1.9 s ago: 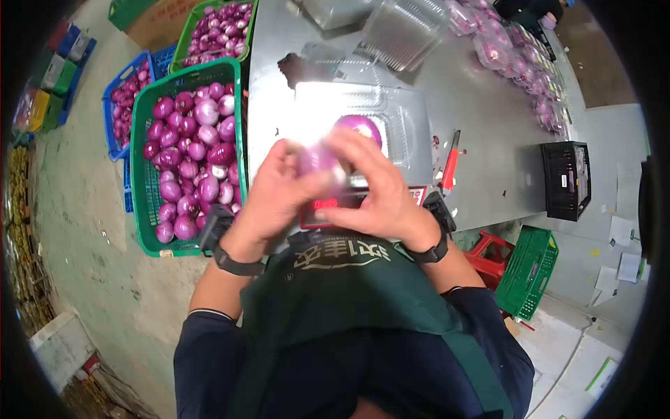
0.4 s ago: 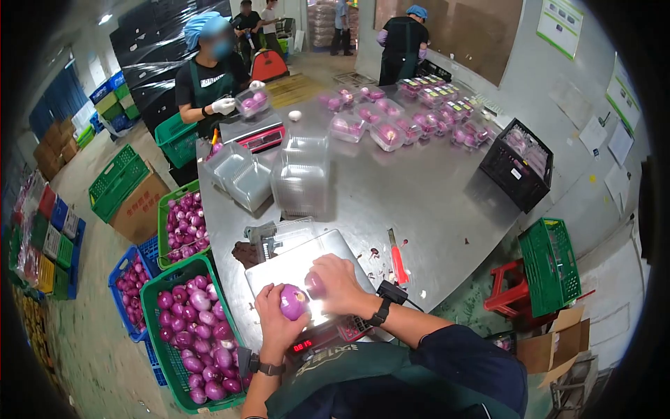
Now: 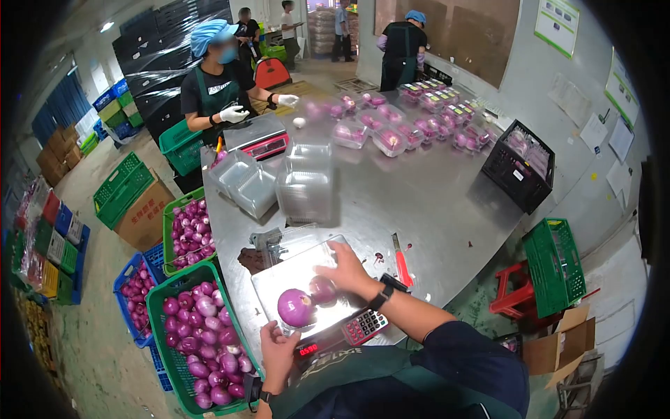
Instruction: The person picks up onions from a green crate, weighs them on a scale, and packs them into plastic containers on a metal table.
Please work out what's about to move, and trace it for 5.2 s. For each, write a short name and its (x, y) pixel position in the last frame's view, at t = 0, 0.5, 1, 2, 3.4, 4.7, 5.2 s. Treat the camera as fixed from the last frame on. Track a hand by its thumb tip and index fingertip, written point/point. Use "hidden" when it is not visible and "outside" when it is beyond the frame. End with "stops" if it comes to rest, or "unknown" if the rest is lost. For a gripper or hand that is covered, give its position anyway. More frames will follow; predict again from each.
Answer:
clear plastic clamshell container: (304, 286) (312, 305) (315, 306) (441, 174) hidden hidden hidden
clear plastic clamshell container: hidden hidden hidden hidden (271, 206) (268, 294) (268, 294)
purple onion: (295, 307) (299, 309) (306, 304) (445, 164) hidden hidden hidden
purple onion: (322, 290) (332, 298) (340, 296) (457, 173) hidden hidden hidden
pale purple onion: hidden hidden hidden hidden (196, 398) (259, 327) (306, 292)
left hand: (297, 334)/(277, 324) (285, 335)/(282, 334) (298, 329)/(293, 320) (347, 301)/(342, 297) (198, 397)/(189, 394) (210, 332)/(207, 333) (190, 337)/(184, 349)
right hand: (315, 273)/(327, 241) (357, 320)/(340, 280) (359, 307)/(357, 293) (438, 191)/(444, 192) (289, 201)/(300, 197) (241, 340)/(247, 308) (293, 283)/(298, 282)

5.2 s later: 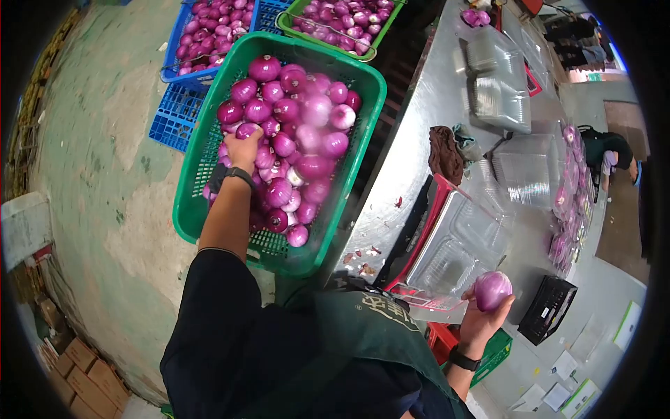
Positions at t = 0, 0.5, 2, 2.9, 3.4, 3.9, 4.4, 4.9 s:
clear plastic clamshell container: (461, 249) (461, 249) (484, 294) (502, 307) (547, 277) hidden hidden hidden
clear plastic clamshell container: hidden hidden hidden hidden hidden hidden (534, 160) (552, 164)
pale purple onion: (492, 290) (489, 288) (475, 288) (498, 301) (542, 279) hidden hidden hidden
purple onion: (248, 134) (318, 199) (458, 292) (485, 290) (548, 267) hidden hidden hidden
left hand: (260, 130)/(232, 133) (300, 207)/(334, 166) (435, 315)/(433, 297) (469, 300)/(473, 281) (477, 296)/(472, 283) (347, 259)/(343, 255) (254, 240)/(249, 237) (294, 198)/(270, 177)
right hand: (512, 298)/(498, 277) (474, 297)/(506, 279) (500, 277)/(520, 255) (499, 317)/(499, 294) (547, 284)/(539, 277) (553, 230)/(561, 224) (556, 184)/(556, 179) (547, 190)/(554, 205)

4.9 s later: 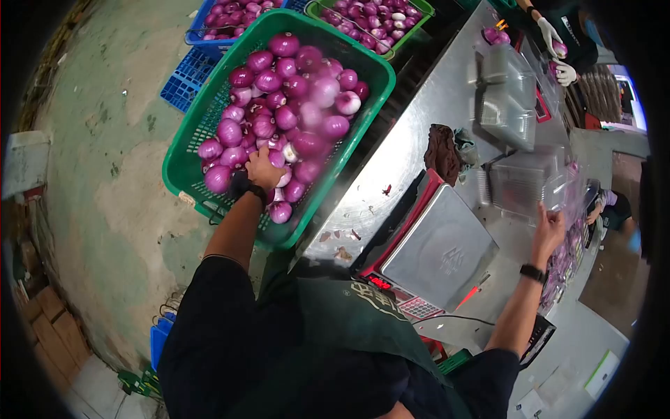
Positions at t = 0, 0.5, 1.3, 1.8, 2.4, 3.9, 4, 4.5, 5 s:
clear plastic clamshell container: (550, 186) (440, 246) (442, 244) (442, 244) (442, 244) (455, 300) (458, 289) (482, 320) (526, 299)
pale striped purple onion: (273, 159) (276, 170) (461, 284) (477, 278) (478, 303) (463, 291) (463, 279) (479, 306) (520, 299)
purple onion: hidden hidden (262, 127) (263, 138) (389, 244) (444, 289) (440, 280) (465, 300) (526, 287)
left hand: (284, 171)/(266, 146) (259, 155)/(288, 158) (272, 136)/(257, 118) (265, 130)/(270, 134) (381, 263)/(408, 209) (410, 290)/(408, 287) (407, 280)/(407, 278) (450, 302)/(456, 283) (457, 310)/(455, 296)
right hand: (542, 205)/(547, 222) (399, 300)/(421, 286) (451, 309)/(475, 266) (478, 297)/(488, 266) (460, 313)/(499, 300) (446, 333)/(470, 300) (449, 315)/(466, 292) (476, 326)/(477, 311) (524, 304)/(516, 295)

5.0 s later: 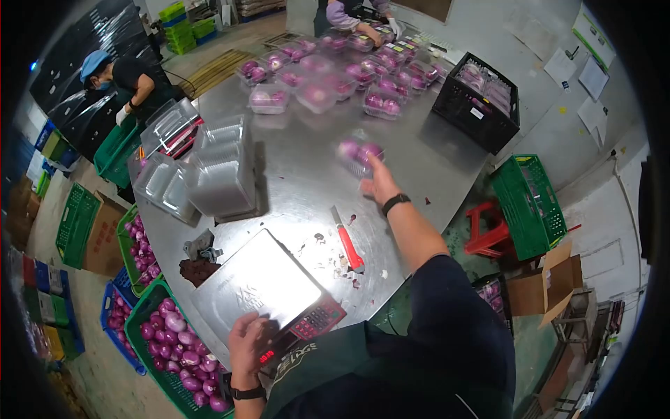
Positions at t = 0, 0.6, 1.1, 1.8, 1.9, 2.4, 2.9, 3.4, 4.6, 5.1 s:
clear plastic clamshell container: (359, 155) (370, 123) stops
clear plastic clamshell container: hidden hidden (225, 172) (238, 301) stops
large magenta onion: (197, 349) (197, 349) (197, 349) (200, 345) (194, 349) (172, 384) (205, 342) (225, 328) (214, 360) (246, 319)
dark purple onion: hidden hidden hidden hidden hidden hidden hidden (190, 368) (195, 347) (228, 331)
left hand: (259, 324)/(257, 316) (196, 371)/(196, 367) (193, 404)/(195, 404) (202, 340)/(194, 351) (195, 346)/(194, 346) (176, 400)/(165, 368) (203, 375)/(201, 368) (191, 361)/(190, 366) (211, 372)/(205, 352) (242, 337)/(215, 322)
right hand: (369, 156)/(368, 161) (250, 194)/(254, 177) (203, 192)/(216, 185) (240, 347)/(230, 336) (228, 359)/(214, 344) (200, 394)/(168, 366) (204, 362)/(196, 317) (223, 344)/(219, 308) (224, 383)/(206, 335) (257, 337)/(241, 301)

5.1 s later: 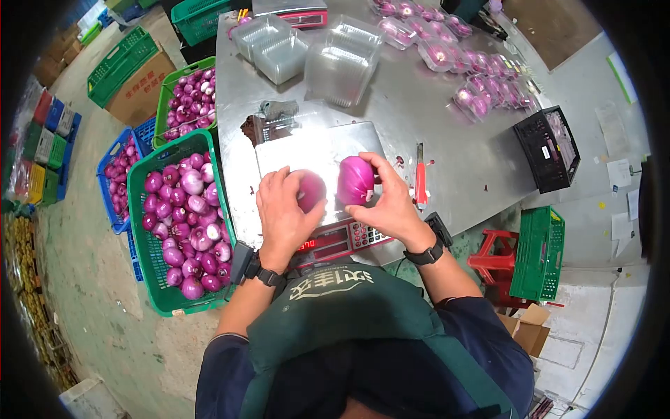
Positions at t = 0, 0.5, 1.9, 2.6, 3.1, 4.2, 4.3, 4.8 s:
clear plastic clamshell container: (314, 168) (314, 168) (351, 186) (444, 126) (460, 113) stops
large magenta onion: (355, 180) (332, 176) (390, 176) (460, 130) hidden hidden hidden hidden
dark purple onion: (308, 191) (301, 198) (344, 185) (451, 118) hidden hidden hidden hidden
light purple pointed onion: hidden hidden hidden hidden hidden (190, 284) (188, 282) (201, 251)
left hand: (319, 204)/(301, 173) (307, 210)/(296, 176) (315, 205)/(313, 191) (308, 203)/(304, 198) (211, 256)/(212, 259) (204, 289)/(186, 281) (198, 285)/(184, 278) (203, 265)/(196, 229)
right hand: (352, 205)/(362, 158) (336, 193)/(337, 155) (397, 192)/(403, 174) (463, 126)/(456, 132) (389, 76)/(393, 69) (323, 202)/(328, 191) (307, 217)/(301, 196) (218, 283)/(193, 229)

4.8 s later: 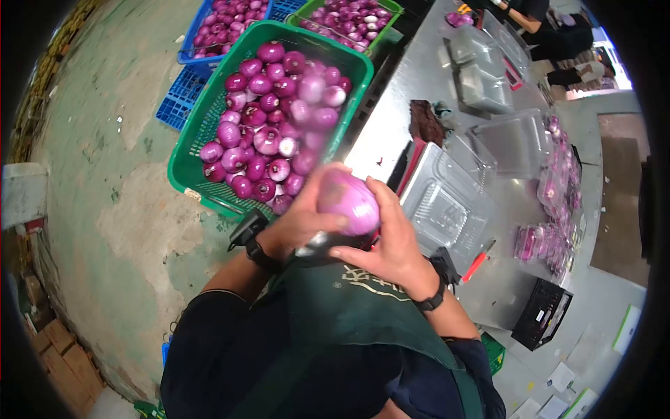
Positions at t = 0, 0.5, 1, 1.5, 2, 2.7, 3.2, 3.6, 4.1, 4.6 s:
light purple pointed onion: (348, 204) (381, 255) (464, 236) (461, 227) (460, 219) (444, 220) (444, 224) stops
glossy purple onion: hidden hidden hidden hidden hidden (289, 157) (480, 257) (484, 243) (466, 230) (457, 226)
left hand: (344, 224)/(346, 169) (378, 232)/(367, 223) (254, 262)/(240, 254) (227, 219)/(219, 210) (272, 172)/(271, 179) (286, 158)/(294, 148) (469, 290)/(506, 247) (450, 243)/(462, 214) (445, 248)/(464, 217) (418, 251)/(423, 207)
right hand: (338, 250)/(371, 182) (362, 284)/(398, 231) (447, 250)/(484, 225) (446, 235)/(476, 217) (444, 224)/(479, 211) (442, 237)/(471, 216) (510, 282)/(501, 243) (481, 264)/(505, 241) (469, 247)/(495, 233) (494, 209)/(500, 197)

